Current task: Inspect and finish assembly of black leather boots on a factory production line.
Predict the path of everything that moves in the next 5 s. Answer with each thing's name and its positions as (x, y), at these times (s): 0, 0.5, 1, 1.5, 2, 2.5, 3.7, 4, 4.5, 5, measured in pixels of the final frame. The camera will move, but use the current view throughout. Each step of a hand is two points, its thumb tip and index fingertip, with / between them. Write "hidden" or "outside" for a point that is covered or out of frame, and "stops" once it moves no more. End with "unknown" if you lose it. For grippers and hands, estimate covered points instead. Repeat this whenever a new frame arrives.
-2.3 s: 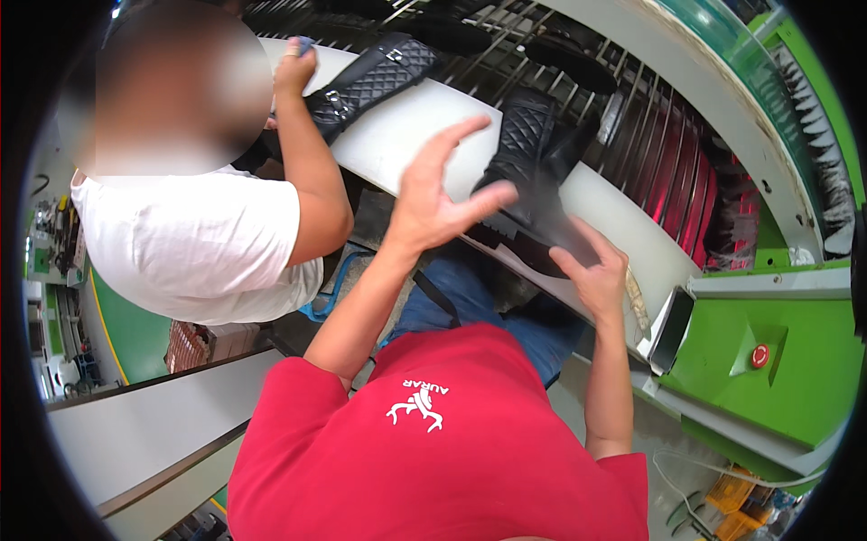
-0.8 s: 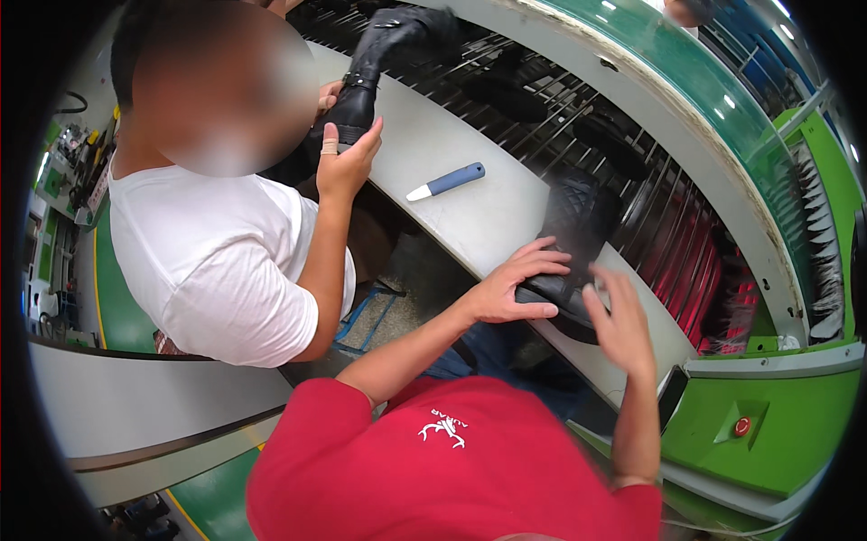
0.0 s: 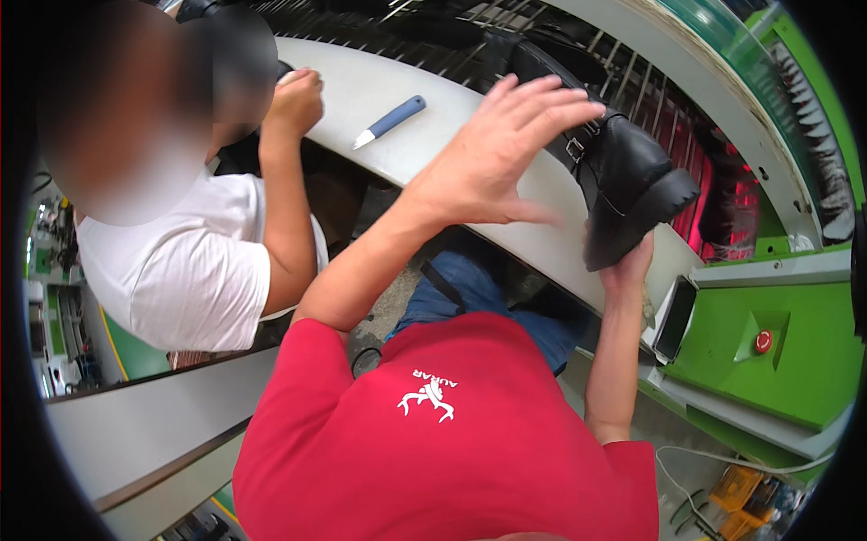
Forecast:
black quilted leather boot: (610, 169) (542, 197) (519, 188) (526, 171) (532, 153) (556, 178) (571, 218) (580, 220) (568, 266) (545, 294)
left hand: (554, 213)/(598, 109) (571, 228)/(598, 158) (580, 207)/(565, 149) (556, 179)/(543, 129) (541, 144)/(523, 110) (559, 187)/(548, 135) (580, 259)/(585, 193) (581, 258)/(588, 194) (565, 312)/(590, 239) (544, 351)/(564, 281)
right hand: (658, 209)/(617, 190) (623, 200)/(585, 195) (655, 257)/(646, 199) (642, 195)/(616, 184) (650, 156)/(604, 147) (653, 177)/(622, 167) (681, 240)/(645, 209) (671, 231)/(646, 203) (638, 292)/(641, 244) (633, 367)/(620, 304)

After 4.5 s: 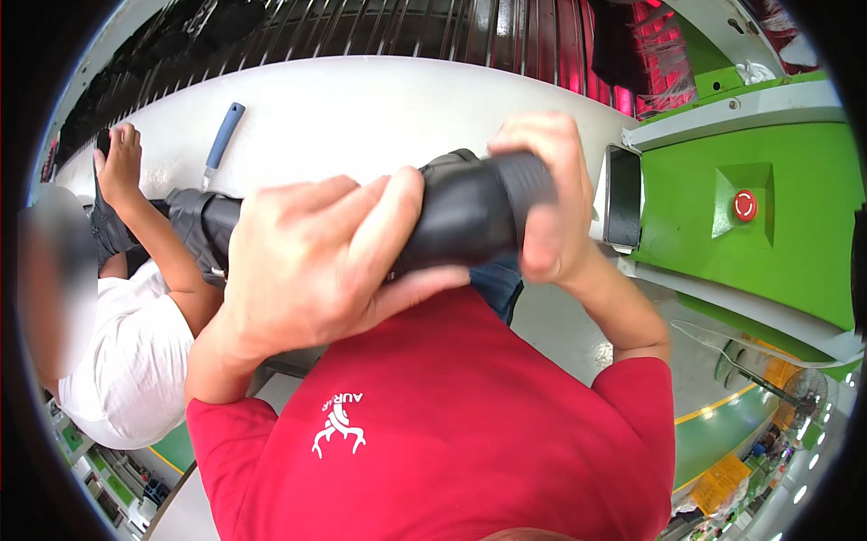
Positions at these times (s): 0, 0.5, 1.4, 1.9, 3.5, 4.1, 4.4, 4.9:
black quilted leather boot: (400, 223) (393, 268) (389, 273) (399, 230) (394, 162) (408, 168) (405, 163) (402, 155)
left hand: (435, 271)/(414, 174) (433, 322)/(409, 239) (451, 312)/(434, 244) (454, 273)/(407, 174) (408, 243)/(392, 175) (424, 247)/(395, 168) (424, 240)/(398, 172) (420, 231)/(400, 171)
right hand: (512, 216)/(505, 141) (539, 325)/(499, 238) (487, 242)/(480, 235) (585, 166)/(504, 138) (452, 224)/(441, 204) (445, 224)/(435, 216) (451, 223)/(439, 196) (458, 217)/(461, 150)

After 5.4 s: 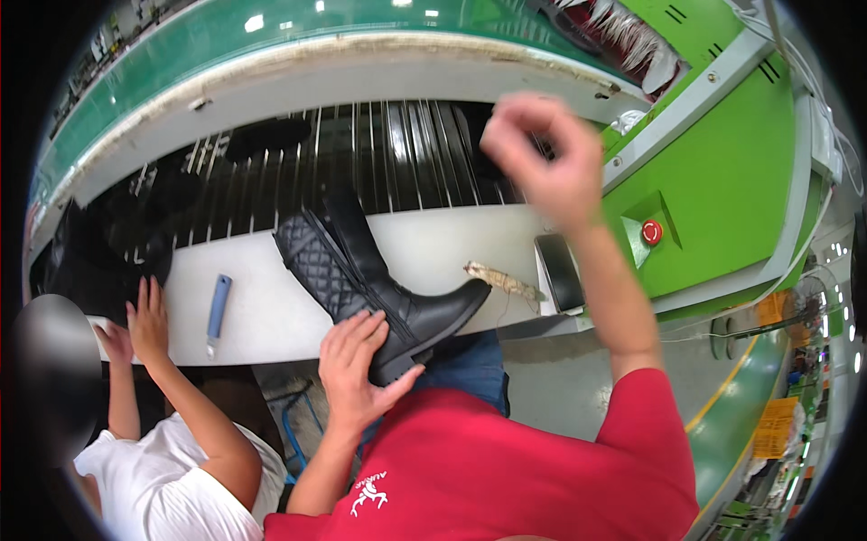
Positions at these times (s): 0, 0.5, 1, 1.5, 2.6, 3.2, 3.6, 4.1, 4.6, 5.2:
black quilted leather boot: (366, 287) (366, 285) (358, 297) (358, 297) (358, 297) (347, 285) (364, 284) (386, 305) (381, 305) (375, 310)
black rubber sole: hidden (558, 3) (249, 178) (206, 215) (169, 256) (118, 298) (118, 298) hidden hidden hidden
left hand: (412, 366)/(386, 330) (420, 364)/(392, 325) (249, 298)/(161, 243) (207, 272)/(162, 272) (153, 327)/(163, 293) (298, 360)/(294, 357) (415, 365)/(399, 344) (411, 368)/(397, 346) (402, 372)/(378, 347) (411, 378)/(376, 352)
right hand: (483, 145)/(500, 110) (553, 0)/outside (242, 138)/(225, 96) (213, 160)/(187, 184) (161, 232)/(144, 252) (388, 346)/(359, 334) (442, 340)/(421, 302) (440, 337)/(424, 299) (441, 340)/(438, 321) (440, 346)/(438, 302)

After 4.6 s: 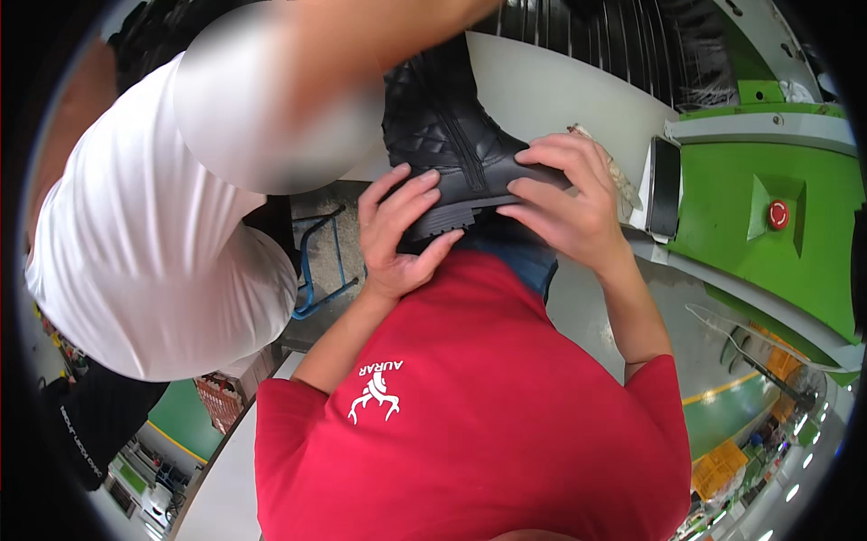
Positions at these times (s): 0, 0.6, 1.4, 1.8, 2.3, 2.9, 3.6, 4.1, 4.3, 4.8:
black quilted leather boot: (454, 142) (444, 146) (447, 149) (510, 193) (519, 160) (573, 146) (602, 148) (532, 111) (530, 101) (509, 105)
left hand: (452, 230)/(434, 192) (461, 241)/(430, 198) (462, 246)/(415, 191) (497, 345)/(460, 204) (506, 327)/(504, 210) (532, 273)/(532, 172) (523, 240)/(534, 136) (481, 202)/(478, 109) (500, 181)/(502, 112) (432, 166)/(443, 110)
right hand: (514, 209)/(522, 185) (512, 215)/(531, 162) (499, 217)/(512, 134) (556, 293)/(579, 195) (535, 270)/(593, 172) (506, 312)/(600, 117) (541, 272)/(568, 138) (517, 218)/(549, 105) (567, 172)/(598, 127) (513, 196)/(534, 151)

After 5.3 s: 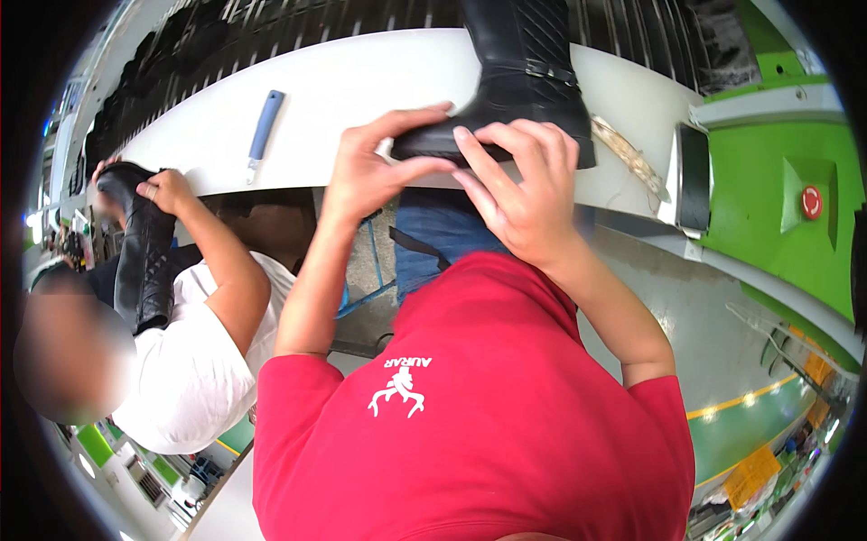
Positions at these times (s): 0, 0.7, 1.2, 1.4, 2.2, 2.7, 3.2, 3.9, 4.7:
black quilted leather boot: (522, 81) (506, 89) (498, 90) (493, 83) (482, 82) (504, 75) (502, 68) (534, 72) (530, 65)
left hand: (449, 168)/(446, 112) (463, 185)/(457, 129) (468, 182)/(455, 121) (467, 177)/(449, 121) (463, 180)/(453, 137) (503, 167)/(488, 118) (480, 147)/(471, 115) (503, 129)/(505, 84) (513, 120)/(507, 88)
right hand: (474, 177)/(465, 139) (491, 182)/(492, 168) (487, 173)/(475, 146) (479, 170)/(471, 154) (493, 173)/(482, 102) (529, 158)/(524, 136) (507, 145)/(529, 106) (522, 150)/(530, 122) (523, 142)/(546, 67)

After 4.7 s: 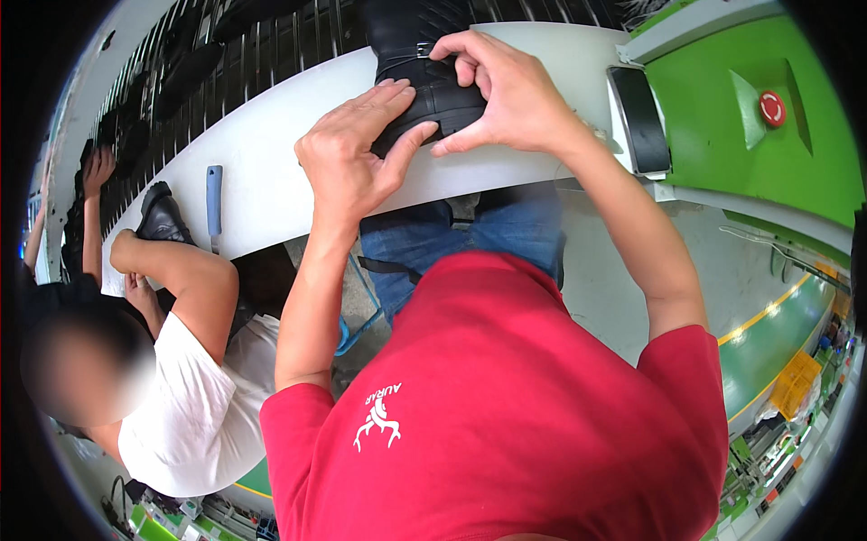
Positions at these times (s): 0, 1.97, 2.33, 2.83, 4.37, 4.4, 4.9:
black quilted leather boot: (423, 65) (450, 89) (457, 77) (439, 93) (464, 59) (466, 59) (463, 50)
tape-wrapped knife tool: hidden (556, 75) (705, 95) (606, 85) (573, 58) (573, 64) (571, 89)
left hand: (424, 126)/(407, 97) (478, 160)/(489, 77) (496, 193)/(515, 81) (487, 174)/(517, 94) (504, 203)/(524, 137) (504, 203)/(524, 139) (493, 203)/(523, 149)
right hand: (444, 142)/(441, 60) outside/(529, 65) (735, 65)/(678, 97) (640, 37)/(589, 33) (570, 44)/(562, 41) (557, 48)/(560, 38) (496, 97)/(473, 60)

